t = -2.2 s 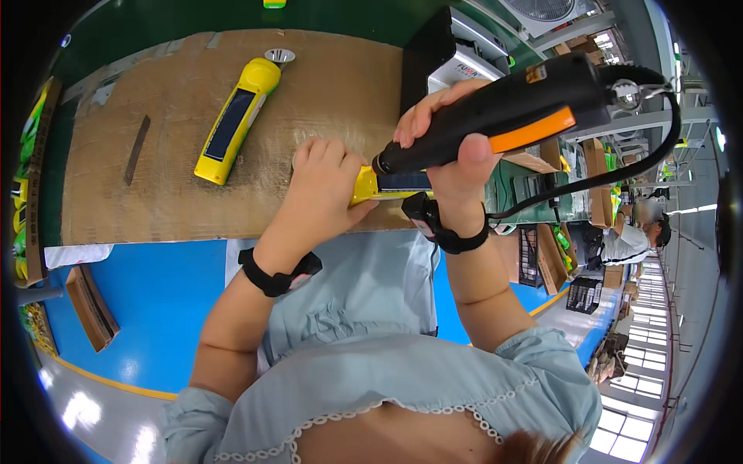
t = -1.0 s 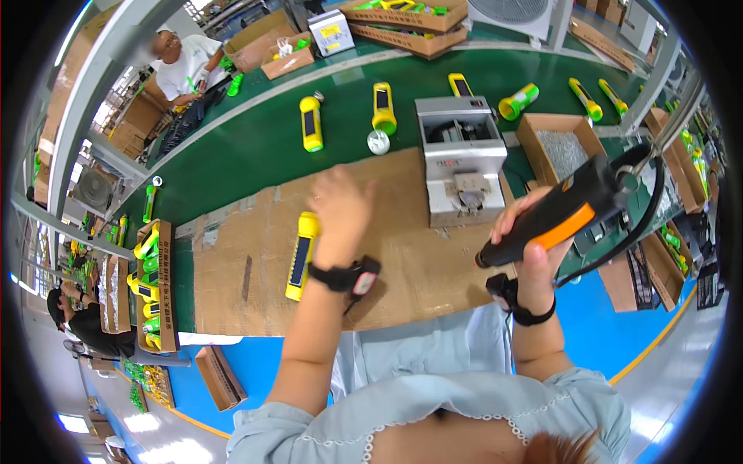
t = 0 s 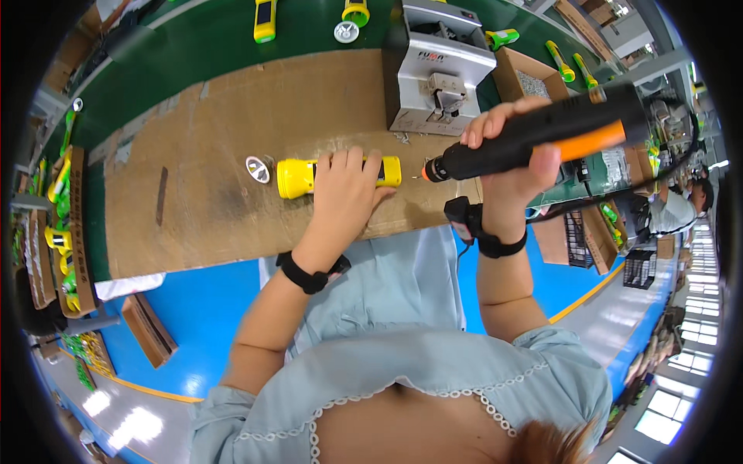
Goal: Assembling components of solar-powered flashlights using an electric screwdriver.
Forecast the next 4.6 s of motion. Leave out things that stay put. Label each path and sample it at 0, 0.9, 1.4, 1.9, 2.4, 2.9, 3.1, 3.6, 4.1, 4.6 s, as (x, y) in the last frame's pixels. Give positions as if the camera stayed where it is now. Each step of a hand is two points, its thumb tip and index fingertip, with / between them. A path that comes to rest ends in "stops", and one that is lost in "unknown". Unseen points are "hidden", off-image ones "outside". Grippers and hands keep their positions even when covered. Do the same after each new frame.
black and orange electric screwdriver: (534, 136) (480, 133) (566, 110) (523, 49) (505, 106) (482, 96) (482, 98) (544, 57) (533, 110) (465, 151)
yellow solar flashlight: (339, 175) (337, 173) (346, 177) (354, 183) (357, 186) (358, 183) (357, 182) (357, 183) (361, 180) (377, 185)
left hand: (391, 194)/(378, 159) (394, 190)/(378, 155) (400, 197)/(385, 159) (408, 199)/(393, 162) (409, 197)/(395, 162) (410, 194)/(395, 162) (410, 193)/(395, 159) (410, 191)/(398, 162) (382, 197)/(370, 156) (387, 199)/(376, 167)
right hand: (551, 146)/(517, 106) (455, 150)/(459, 110) (610, 119)/(560, 64) (532, 28)/(513, 25) (540, 118)/(485, 78) (468, 109)/(453, 88) (478, 113)/(454, 84) (545, 37)/(533, 31) (596, 127)/(517, 67) (465, 181)/(450, 92)

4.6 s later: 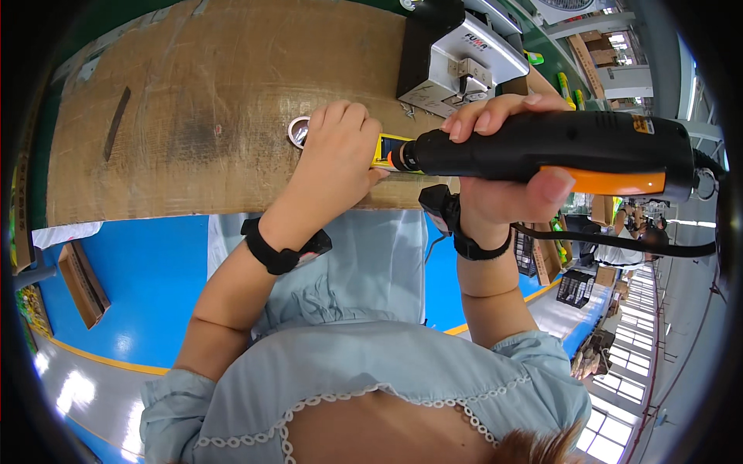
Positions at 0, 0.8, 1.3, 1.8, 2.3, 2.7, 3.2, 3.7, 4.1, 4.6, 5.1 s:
black and orange electric screwdriver: (546, 151) (548, 160) (580, 75) (562, 116) (543, 101) (514, 82) (503, 75) (567, 152) (567, 142) (602, 118) (580, 70)
yellow solar flashlight: (383, 152) (381, 149) (393, 152) (396, 160) (395, 162) (394, 158) (393, 156) (334, 19) outside stops
yellow solar flashlight with green underside: outside outside outside outside outside outside outside outside outside outside (296, 158)
left hand: (379, 170)/(380, 133) (375, 168)/(373, 132) (366, 165)/(380, 121) (376, 169)/(397, 114) (373, 169)/(395, 115) (367, 164)/(390, 113) (363, 163)/(365, 127) (318, 78)/(285, 59) outside (292, 50)/(286, 21) (319, 211)/(313, 144)
right hand: (562, 183)/(530, 87) (593, 223)/(549, 112) (593, 51)/(580, 52) (596, 120)/(545, 74) (562, 106)/(510, 63) (510, 86)/(471, 57) (489, 74)/(479, 55) (542, 163)/(540, 127) (538, 149)/(538, 118) (595, 109)/(579, 89) (571, 47)/(555, 52)

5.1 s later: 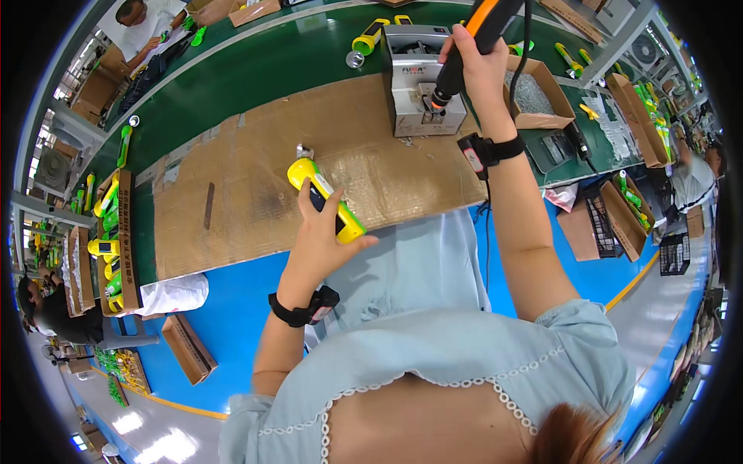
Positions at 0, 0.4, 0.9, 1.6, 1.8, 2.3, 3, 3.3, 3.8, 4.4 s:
black and orange electric screwdriver: (474, 37) (510, 98) (498, 119) (480, 121) (479, 124) (483, 115) (471, 97) (499, 92) (473, 103) (519, 50)
yellow solar flashlight with green underside: (326, 201) (371, 196) (382, 186) (384, 192) (386, 193) (388, 190) (381, 187) (373, 188) stops
left hand: (359, 234)/(338, 190) (396, 222)/(389, 193) (413, 194)/(394, 170) (411, 200)/(398, 171) (412, 200)/(399, 172) (416, 197)/(398, 170) (429, 178)/(425, 174) (425, 179)/(418, 163) (425, 184)/(413, 161) (423, 188)/(413, 165)
right hand: (450, 28)/(451, 40) (495, 90)/(484, 87) (476, 113)/(472, 106) (453, 107)/(463, 114) (450, 111)/(462, 114) (461, 107)/(465, 106) (447, 92)/(455, 91) (469, 95)/(470, 85) (439, 116)/(445, 107) (490, 42)/(497, 42)

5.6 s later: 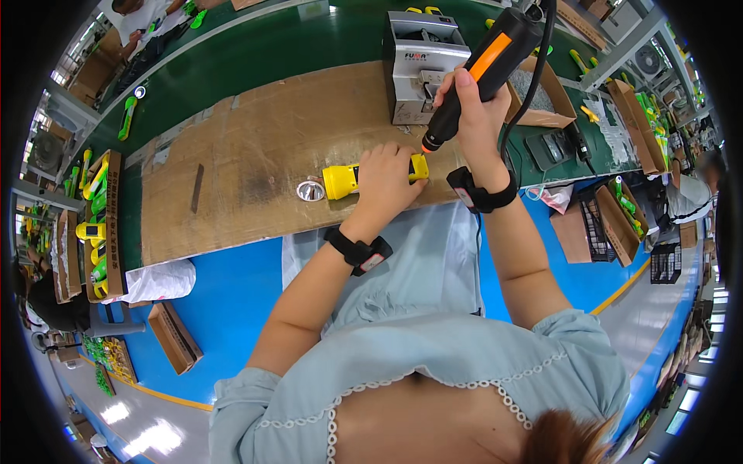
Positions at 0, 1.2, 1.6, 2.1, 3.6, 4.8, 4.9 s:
black and orange electric screwdriver: (482, 75) (515, 66) (481, 27) (465, 80) (518, 28) (488, 36) (487, 34)
yellow solar flashlight with green underside: (375, 174) (377, 172) (363, 175) (356, 177) (367, 176) stops
left hand: (422, 179)/(415, 155) (427, 180)/(416, 155) (420, 171)/(411, 148) (366, 192)/(350, 163) (350, 194)/(347, 163) stops
right hand: (458, 70)/(456, 70) (497, 52)/(501, 50) (458, 15)/(464, 26) (462, 75)/(446, 57) (495, 12)/(500, 18) (468, 18)/(478, 23) (463, 17)/(473, 23)

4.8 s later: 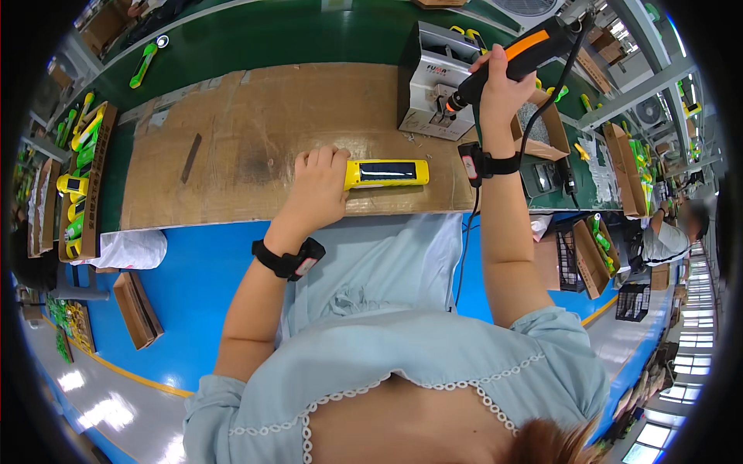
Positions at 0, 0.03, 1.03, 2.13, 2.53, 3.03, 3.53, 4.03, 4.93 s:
black and orange electric screwdriver: (511, 65) (510, 63) (423, 89) (516, 88) (525, 72) hidden hidden hidden hidden
yellow solar flashlight with green underside: (371, 174) (371, 174) hidden (352, 189) (380, 40) (405, 36) stops
yellow solar flashlight: (84, 111) (84, 111) (84, 111) (84, 111) (84, 111) (84, 111) (94, 100) (92, 114) (102, 67)
green solar flashlight: (69, 124) (69, 124) (69, 124) (69, 124) (69, 124) (69, 124) (69, 124) (78, 122) (70, 82)
right hand: (497, 45)/(504, 51) (493, 43)/(499, 50) (418, 79)/(407, 76) (519, 130)/(485, 74) (521, 72)/(523, 60) (520, 83)/(531, 83) unknown

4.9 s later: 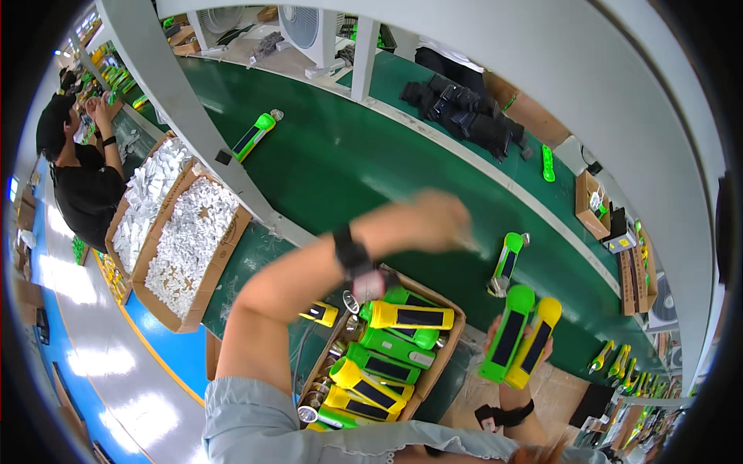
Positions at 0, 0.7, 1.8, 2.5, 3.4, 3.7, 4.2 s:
yellow solar flashlight: (533, 342) (538, 383) (556, 429) (564, 416) (550, 425) stops
green solar flashlight: (507, 333) (514, 372) (555, 423) stops
green solar flashlight with yellow underside: (253, 137) (376, 125) (543, 413) stops
green solar flashlight with yellow underside: (506, 263) (506, 263) (485, 247) (261, 239) hidden hidden hidden
left hand: (445, 248)/(451, 229) (380, 145)/(366, 135) (509, 270)/(493, 251) (288, 237)/(276, 248) (381, 304)/(349, 307) (536, 438)/(546, 428) (517, 460)/(522, 455)
right hand: (558, 343)/(526, 328) (560, 350)/(563, 322) (549, 415)/(554, 418) (565, 414)/(568, 414) (567, 443)/(564, 445) (558, 463)/outside outside

